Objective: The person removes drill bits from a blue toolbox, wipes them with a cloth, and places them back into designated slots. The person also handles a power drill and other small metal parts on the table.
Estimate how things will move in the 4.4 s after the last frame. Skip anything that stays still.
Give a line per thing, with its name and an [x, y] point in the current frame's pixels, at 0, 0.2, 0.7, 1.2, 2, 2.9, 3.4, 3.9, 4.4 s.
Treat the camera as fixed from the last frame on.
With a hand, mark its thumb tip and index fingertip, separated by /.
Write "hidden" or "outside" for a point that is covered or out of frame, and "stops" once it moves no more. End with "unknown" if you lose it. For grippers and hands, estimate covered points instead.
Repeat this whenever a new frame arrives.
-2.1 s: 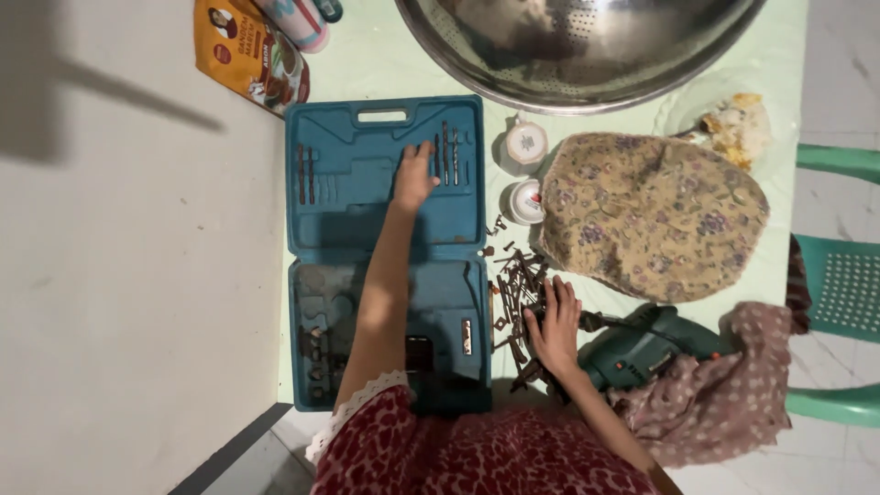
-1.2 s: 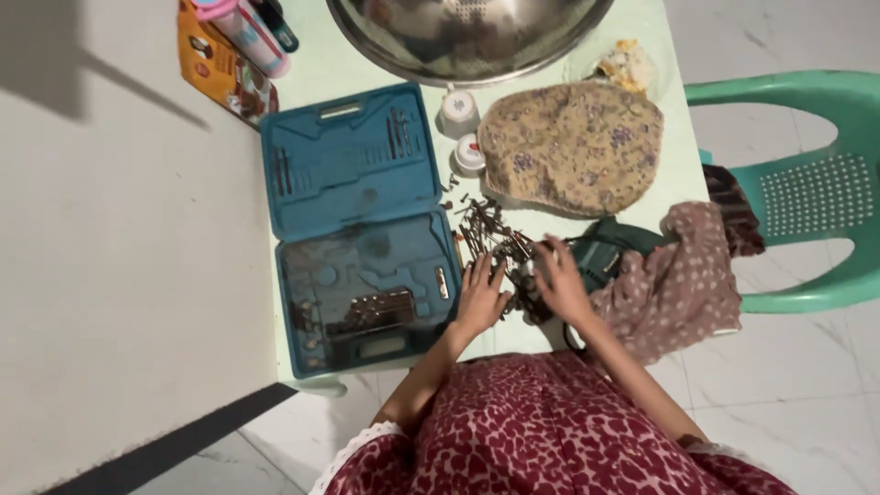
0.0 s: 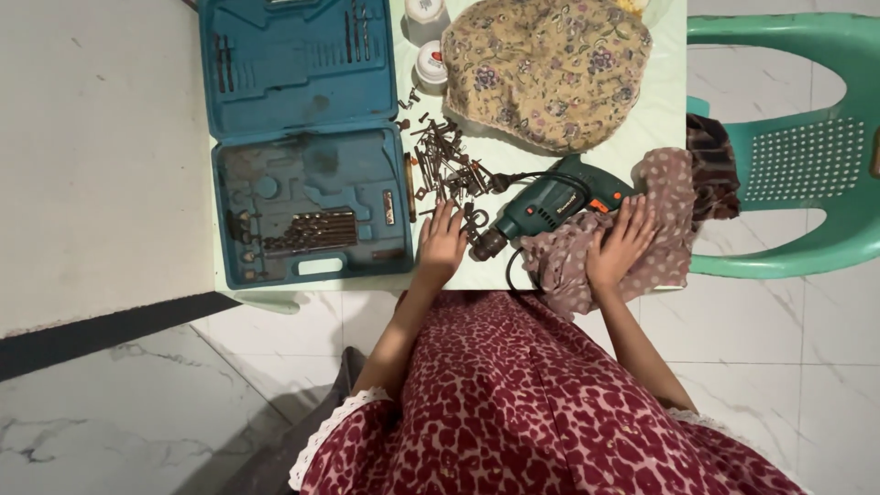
brown polka-dot cloth: [619, 245] [619, 245] [619, 245] [619, 245] [619, 245] [612, 251] [606, 253] [548, 277] [512, 276]
left hand: [467, 235]/[463, 210] [467, 234]/[465, 212] [458, 229]/[460, 217] [450, 214]/[442, 172] [449, 217]/[441, 176] [445, 227]/[439, 222] [439, 220]/[426, 204] [449, 230]/[451, 225] [410, 286]/[406, 272]
right hand: [595, 230]/[626, 197] [595, 230]/[626, 196] [596, 229]/[627, 196] [598, 229]/[628, 196] [599, 232]/[630, 199] [598, 237]/[626, 223] [592, 241]/[593, 241] [470, 283]/[470, 274] [413, 304]/[423, 291]

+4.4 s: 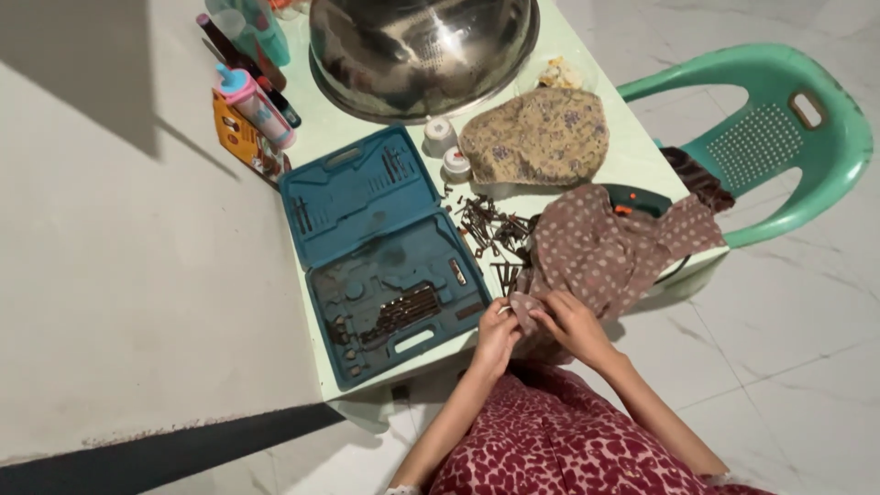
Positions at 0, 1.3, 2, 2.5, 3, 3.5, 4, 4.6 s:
brown polka-dot cloth: [605, 254] [606, 271] [608, 265] [746, 197] [660, 244] [671, 251] [677, 238] [681, 199]
thin dark drill bit: hidden [541, 337] [555, 316] [563, 303] [571, 275] hidden hidden [623, 194]
left hand: [523, 312]/[515, 303] [537, 328]/[539, 322] [566, 320]/[564, 314] [566, 323]/[568, 322] [575, 282]/[575, 281] [625, 243]/[626, 242] [622, 208]/[615, 197] [630, 204]/[631, 206]
right hand: [536, 315]/[538, 302] [611, 305]/[606, 297] [581, 297]/[579, 291] outside/[866, 138] [598, 265]/[598, 268] [683, 248]/[716, 222] [758, 193]/[790, 179] [729, 192]/[732, 188]

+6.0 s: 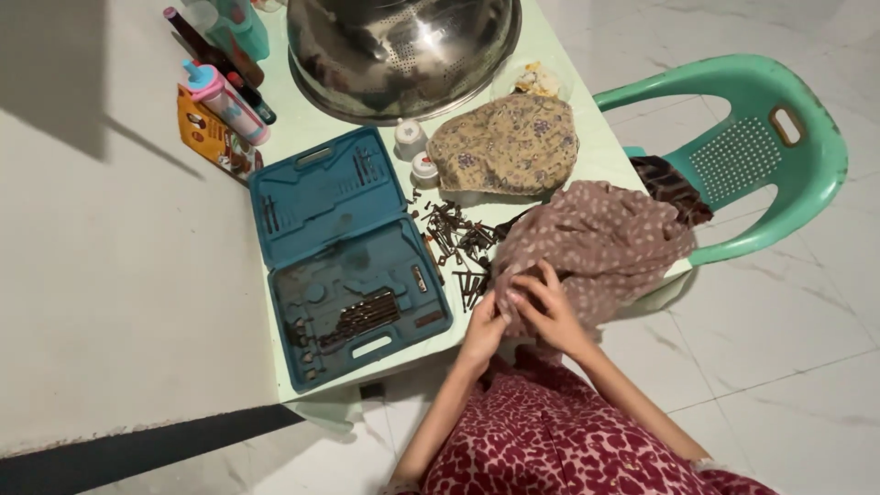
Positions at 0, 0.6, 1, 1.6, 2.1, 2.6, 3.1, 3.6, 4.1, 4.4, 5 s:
brown polka-dot cloth: [591, 254] [578, 263] [579, 259] [584, 261] [586, 261] [585, 258] [585, 257] [595, 252] [613, 248] [626, 239] [618, 237]
thin dark drill bit: hidden [493, 324] [501, 325] [496, 318] [490, 319] [483, 310] [464, 295] [504, 288] [533, 253] [526, 216] [599, 236]
left hand: [516, 317]/[517, 301] [497, 329]/[498, 319] [508, 332]/[506, 321] [502, 323]/[500, 316] [495, 322]/[497, 317] [474, 308]/[476, 304] [458, 290]/[459, 288] [505, 282]/[501, 277] [538, 258]/[533, 250] [537, 225]/[538, 222] [606, 242]/[601, 236]
right hand: [512, 300]/[511, 279] [525, 324]/[520, 313] [514, 332]/[507, 335] [513, 327]/[508, 333] [510, 330]/[507, 333] [514, 328]/[511, 331] [528, 305]/[524, 303] [510, 311]/[508, 293] [545, 274]/[540, 265] [600, 242]/[593, 233] [609, 231]/[605, 214]

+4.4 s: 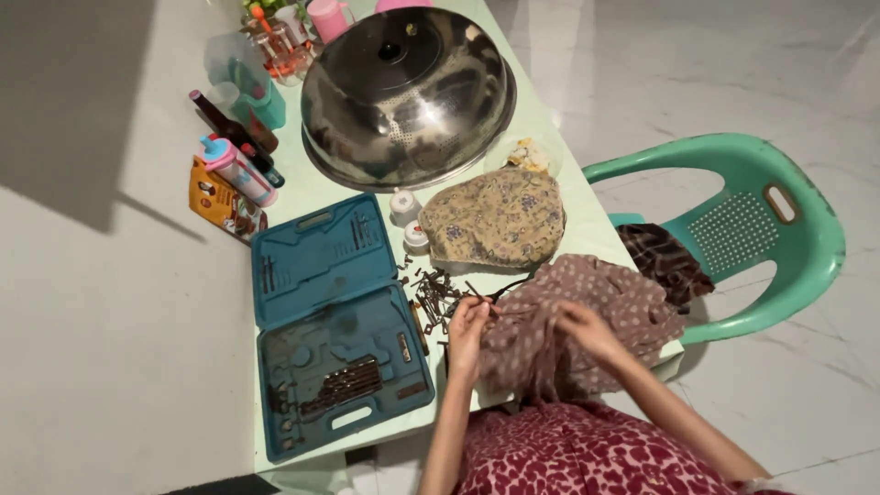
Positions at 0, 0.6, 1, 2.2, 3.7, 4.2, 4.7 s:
thin dark drill bit: [477, 294] [554, 315] [570, 303] [587, 316] [574, 327] [571, 337] hidden
left hand: [487, 305]/[490, 300] [560, 322]/[557, 315] [572, 311]/[569, 300] [576, 301]/[577, 305] [573, 338]/[567, 339] [568, 349]/[562, 348] [565, 343]/[555, 347]
right hand: [551, 325]/[546, 313] [564, 311]/[562, 293] [589, 319]/[586, 323] [612, 328]/[601, 319] [585, 326]/[584, 327] [576, 342]/[576, 340] [572, 331]/[570, 334]

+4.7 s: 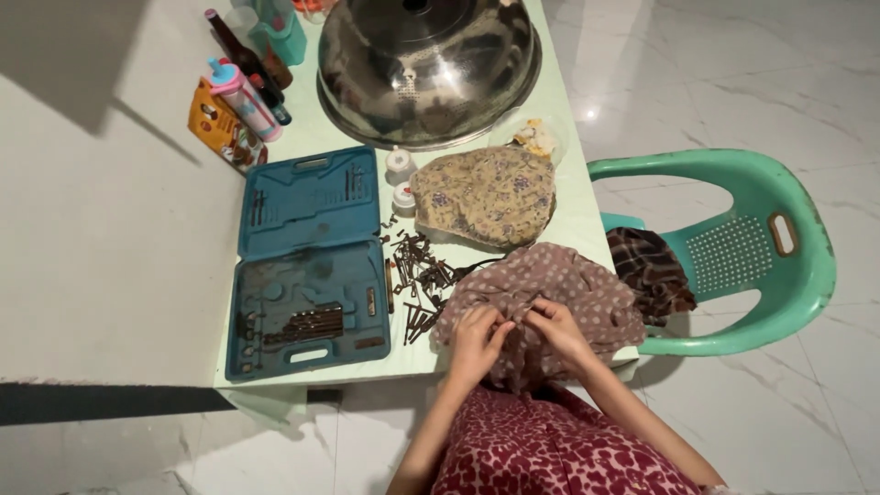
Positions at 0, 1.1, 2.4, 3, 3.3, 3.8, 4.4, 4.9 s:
brown polka-dot cloth: [539, 311] [539, 304] [546, 304] [543, 296] [541, 298] [545, 296] [544, 298] [524, 297]
thin dark drill bit: hidden [468, 266] [505, 303] [504, 293] [511, 288] [498, 298] [460, 307] [438, 300]
left hand: [511, 322]/[502, 325] [471, 272]/[468, 273] [503, 292]/[501, 296] [500, 268]/[501, 274] [505, 272]/[504, 276] [498, 285]/[499, 285] [459, 298]/[463, 287] [436, 293]/[443, 286]
right hand: [522, 313]/[519, 315] [552, 245]/[549, 232] [511, 311]/[505, 310] [521, 304]/[514, 299] [523, 301]/[515, 294] [505, 306]/[499, 302] [470, 312]/[465, 315] [449, 314]/[440, 307]

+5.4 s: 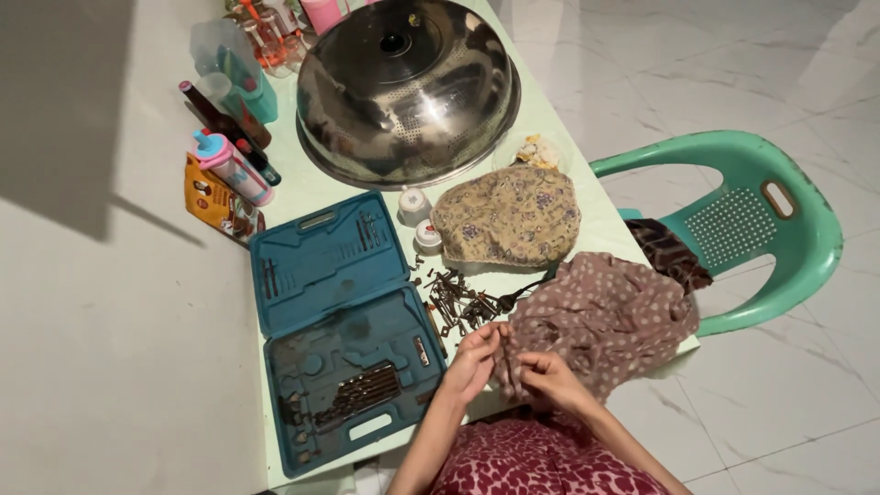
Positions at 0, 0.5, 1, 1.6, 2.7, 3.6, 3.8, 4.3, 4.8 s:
thin dark drill bit: [506, 355] [513, 339] [503, 335] [498, 333] [498, 333] [484, 321] [485, 322] [466, 336] [463, 363]
left hand: [500, 343]/[508, 330] [510, 337]/[520, 333] [506, 331]/[494, 346] [492, 323]/[491, 337] [496, 327]/[489, 336] [483, 321]/[484, 318] [481, 322]/[480, 318] [465, 334]/[462, 343] [462, 359]/[458, 364]
right hand: [515, 375]/[506, 375] [514, 347]/[507, 350] [505, 347]/[504, 352] [516, 342]/[504, 340] [520, 346]/[510, 347] [506, 316]/[497, 309] [495, 325]/[491, 319] [469, 342]/[470, 353] [471, 367]/[469, 379]

